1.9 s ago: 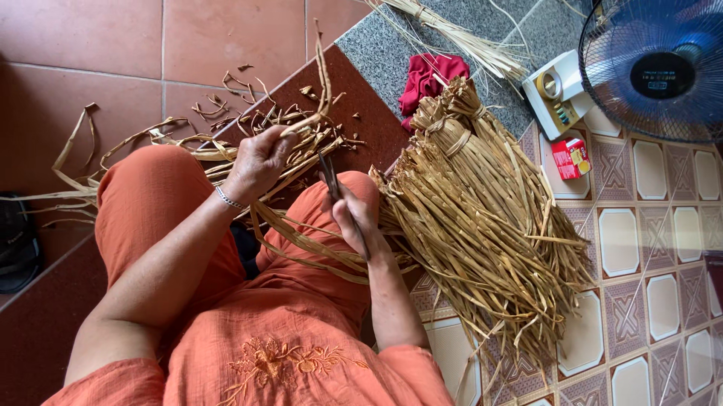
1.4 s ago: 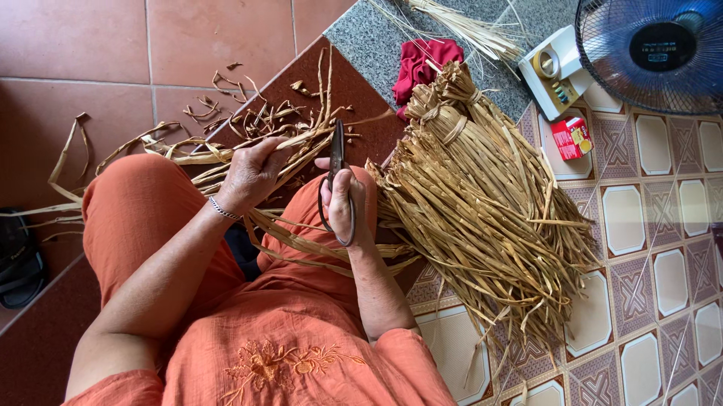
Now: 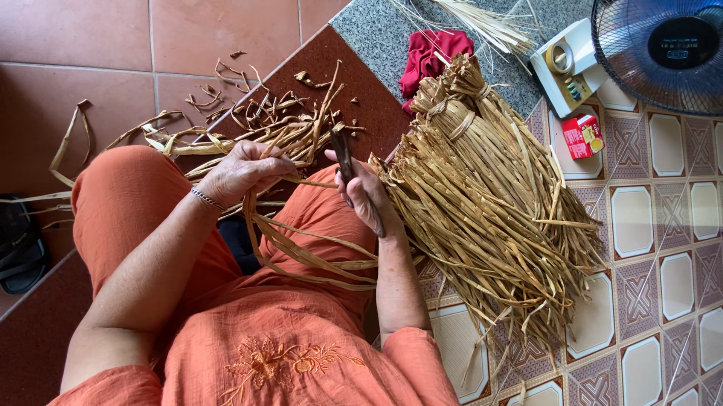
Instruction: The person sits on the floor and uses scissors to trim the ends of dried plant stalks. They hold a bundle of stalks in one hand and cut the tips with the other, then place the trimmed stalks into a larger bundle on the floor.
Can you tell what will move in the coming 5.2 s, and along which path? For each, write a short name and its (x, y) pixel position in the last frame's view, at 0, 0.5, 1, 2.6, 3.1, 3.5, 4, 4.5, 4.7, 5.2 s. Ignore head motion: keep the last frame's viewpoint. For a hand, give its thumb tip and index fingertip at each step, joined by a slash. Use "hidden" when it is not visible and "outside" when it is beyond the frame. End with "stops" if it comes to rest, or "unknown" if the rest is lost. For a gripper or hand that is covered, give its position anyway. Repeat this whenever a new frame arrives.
metal scissors: (349, 173) (347, 184) (355, 178) (333, 172) (558, 222) (583, 284) (602, 332) (458, 203) (435, 188) (461, 201)
small bunch of dried stalks: (251, 197) (249, 204) (248, 204) (281, 220) (461, 215) (545, 265) (494, 226) (488, 211) hidden hidden
left hand: (288, 163)/(283, 176) (289, 168)/(289, 176) (283, 170)/(282, 178) (309, 187)/(310, 136) (366, 264)/(374, 256) (398, 242)/(401, 227) (412, 172)/(429, 169) (406, 179)/(433, 155) (360, 143)/(371, 118) (235, 150)/(233, 146)
right hand: (352, 183)/(331, 152) (332, 188)/(329, 153) (361, 174)/(332, 171) (317, 166)/(315, 170) (614, 194)/(575, 205) unknown

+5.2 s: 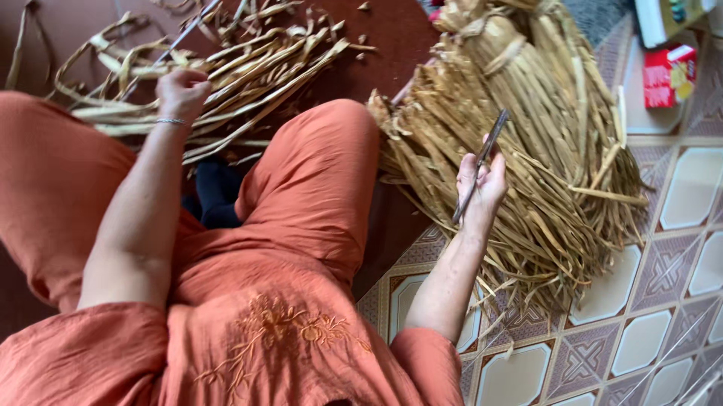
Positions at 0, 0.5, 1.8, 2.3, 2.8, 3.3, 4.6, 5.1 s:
metal scissors: (482, 160) (309, 112) (286, 115) (282, 111) (276, 116) (266, 121) (272, 128) (268, 114)
small bunch of dried stalks: hidden (204, 149) (240, 117) (244, 135) (244, 130) (238, 134) (226, 115) (216, 131)
left hand: (213, 72)/(211, 67) (245, 132)/(244, 108) (251, 132)/(249, 117) (251, 152)/(257, 129) (248, 152)/(237, 116) (229, 113)/(235, 94) (245, 109)/(242, 98) (223, 100)/(229, 96)
right hand: (466, 154)/(482, 138) (317, 94)/(294, 86) (262, 85)/(267, 85) (253, 91)/(253, 85) (250, 95)/(249, 98) (240, 127)/(235, 107) (243, 102)/(243, 103) (252, 100)/(244, 90)

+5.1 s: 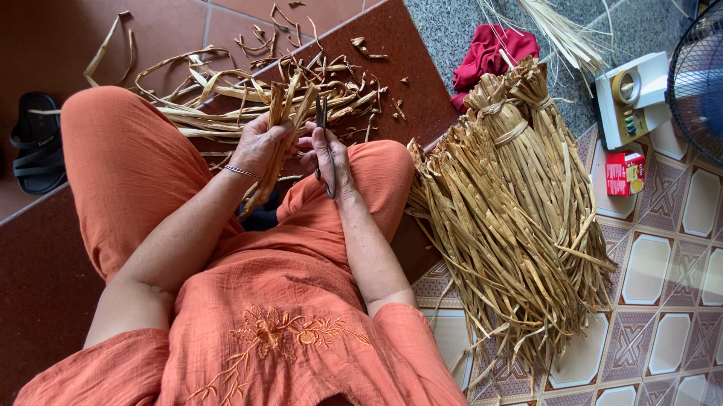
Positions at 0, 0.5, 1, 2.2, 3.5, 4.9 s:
small bunch of dried stalks: (275, 147) (270, 149) (265, 149) (273, 134) (275, 129) (282, 139)
left hand: (289, 123)/(293, 122) (288, 131)/(291, 136) (285, 128)/(284, 131) (288, 134)/(285, 121) (291, 134)/(289, 121) (296, 143)/(305, 118)
right hand: (317, 127)/(305, 120) (319, 130)/(305, 132) (315, 128)/(305, 143) (313, 129)/(303, 133) (317, 127)/(305, 135) (305, 134)/(308, 120)

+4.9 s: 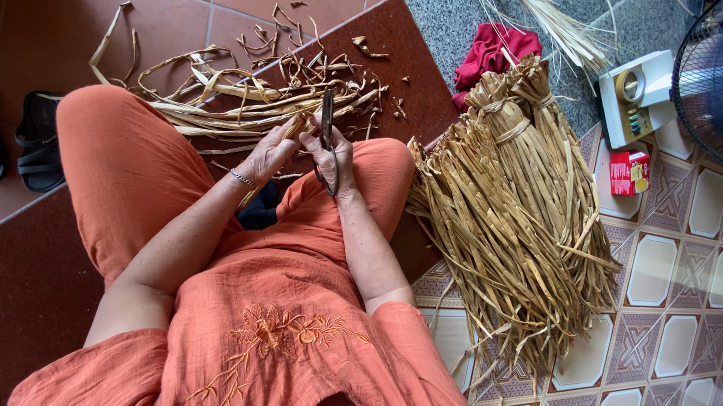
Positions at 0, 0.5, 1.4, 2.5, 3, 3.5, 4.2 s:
metal scissors: (327, 140) (335, 141) (311, 146) (327, 138) stops
small bunch of dried stalks: (282, 138) (277, 147) (254, 136) (260, 139) (271, 145) (280, 149) (290, 138)
left hand: (296, 141)/(306, 116) (296, 132)/(301, 123) (277, 119)/(274, 119) (283, 122)/(283, 125) (292, 132)/(295, 130) (299, 144)/(302, 145) (298, 138)/(287, 133)
right hand: (305, 132)/(309, 118) (314, 130)/(317, 127) (306, 133)/(290, 137) (318, 121)/(306, 134) (304, 131)/(304, 128) (308, 130)/(309, 130) (301, 132)/(315, 119)

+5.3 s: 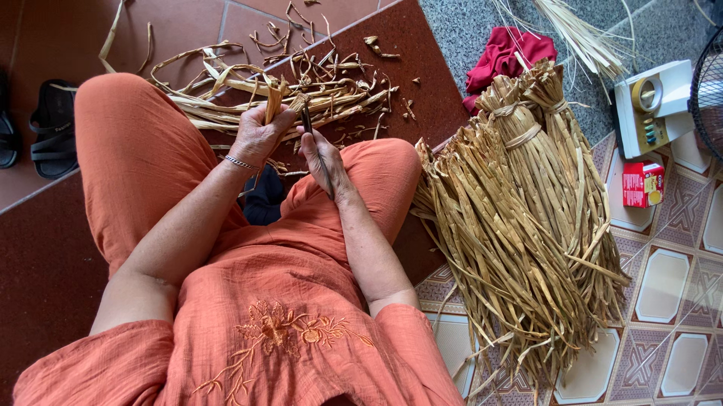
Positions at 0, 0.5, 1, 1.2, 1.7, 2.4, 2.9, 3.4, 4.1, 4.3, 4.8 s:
metal scissors: (313, 141) (312, 146) (317, 141) (325, 141) (332, 137) (387, 146) (431, 211) (432, 237) (449, 238) (413, 231) (420, 216)
small bunch of dried stalks: (271, 118) (275, 120) (278, 124) (283, 127) (296, 136) (281, 132) (308, 133) (290, 134) (274, 96) (250, 86) (202, 153)
left hand: (293, 112)/(294, 112) (298, 114)/(296, 118) (301, 123)/(299, 127) (307, 127)/(305, 128) (315, 154)/(320, 127) (324, 161)/(328, 162) (302, 108)/(318, 125) (232, 53)/(247, 60) outside outside (20, 3)/(58, 22)
right hand: (306, 128)/(299, 123) (304, 133)/(301, 138) (313, 128)/(303, 138) (314, 125)/(309, 134) (307, 132)/(311, 118) (382, 123)/(373, 131) (432, 186)/(421, 194) (421, 221)/(417, 216) (442, 227)/(438, 221) (401, 227)/(397, 226) (400, 220)/(395, 217)

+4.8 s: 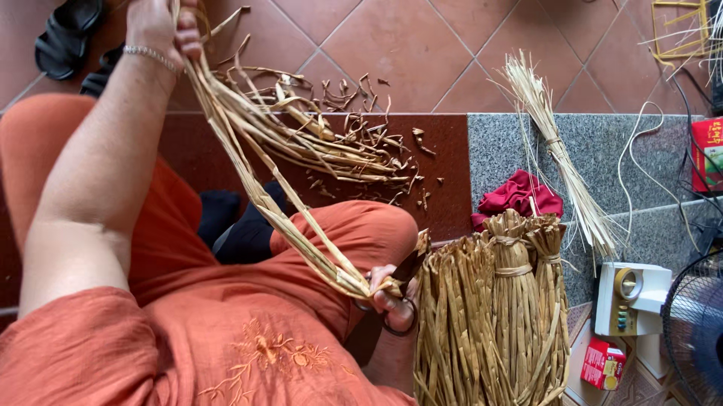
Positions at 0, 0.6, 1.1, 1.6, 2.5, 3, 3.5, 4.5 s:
metal scissors: (398, 299) (341, 241) (346, 174) (322, 107) (353, 110) (357, 113) (370, 116) (370, 117)
small bunch of dried stalks: (237, 152) (174, 140) (163, 39) (228, 58) (233, 74) (231, 77) (230, 78) (250, 107)
left hand: outside/(185, 3) outside outside (270, 50)/(287, 51) (258, 94)/(279, 98) (251, 102)/(273, 106) (251, 103)/(272, 109) (270, 110)/(282, 131)
right hand: (379, 294)/(374, 289) (325, 236)/(336, 216) (323, 159)/(342, 146) (343, 107)/(305, 78) (375, 115)/(336, 86) (368, 120)/(345, 94) (383, 119)/(354, 98) (384, 119)/(357, 92)

